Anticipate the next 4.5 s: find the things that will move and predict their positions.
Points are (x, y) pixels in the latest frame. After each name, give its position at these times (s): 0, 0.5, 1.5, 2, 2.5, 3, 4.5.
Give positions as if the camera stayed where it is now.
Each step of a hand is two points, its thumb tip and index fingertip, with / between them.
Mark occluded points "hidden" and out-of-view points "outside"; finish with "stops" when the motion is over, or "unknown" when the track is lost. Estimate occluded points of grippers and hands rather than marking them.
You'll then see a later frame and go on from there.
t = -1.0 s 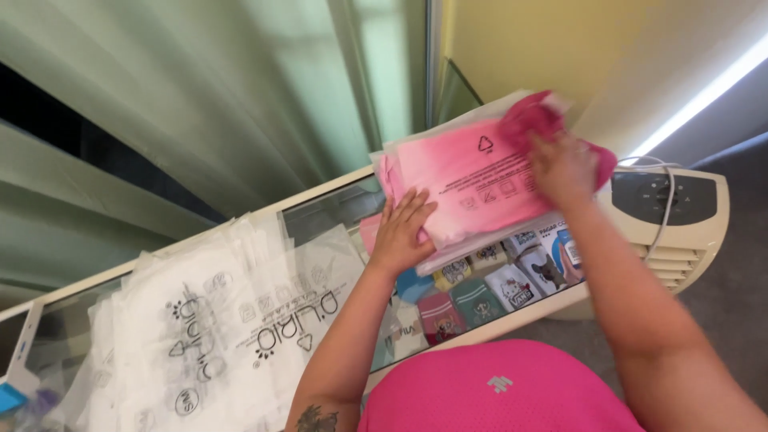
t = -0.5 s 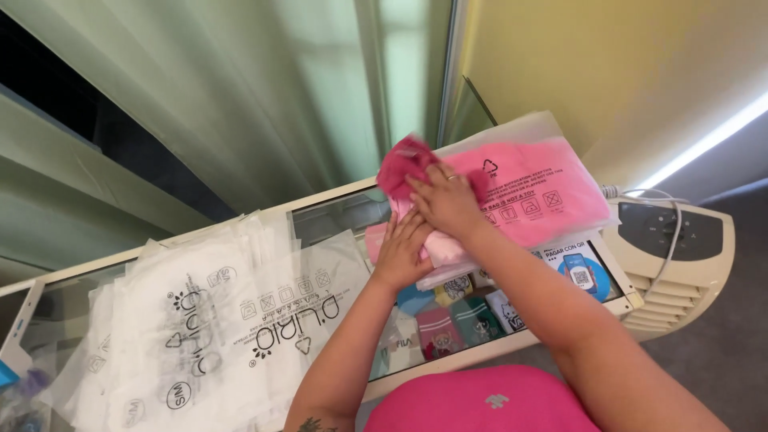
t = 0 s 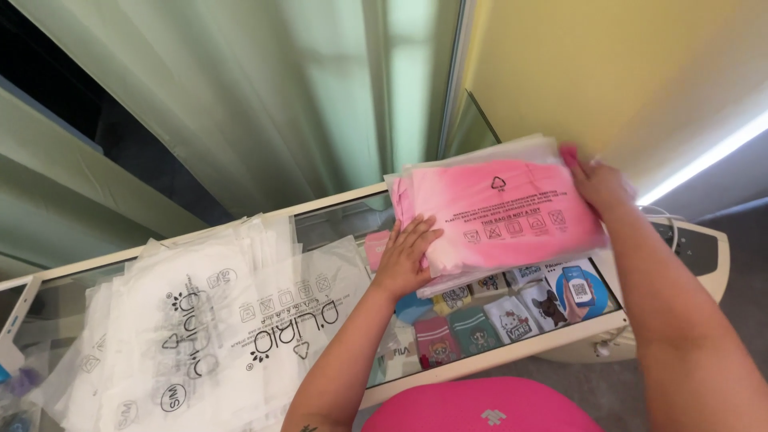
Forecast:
dark pink cloth: (571, 157) (483, 308) (508, 317) (508, 317) hidden hidden hidden
pink garment in a clear plastic bag: (498, 210) (504, 210) outside outside outside hidden hidden
left hand: (442, 268)/(441, 232) (441, 269)/(442, 233) (738, 326)/(763, 302) outside outside outside outside
right hand: (566, 160)/(574, 170) (495, 331)/(481, 313) (627, 429)/(607, 371) outside outside unknown

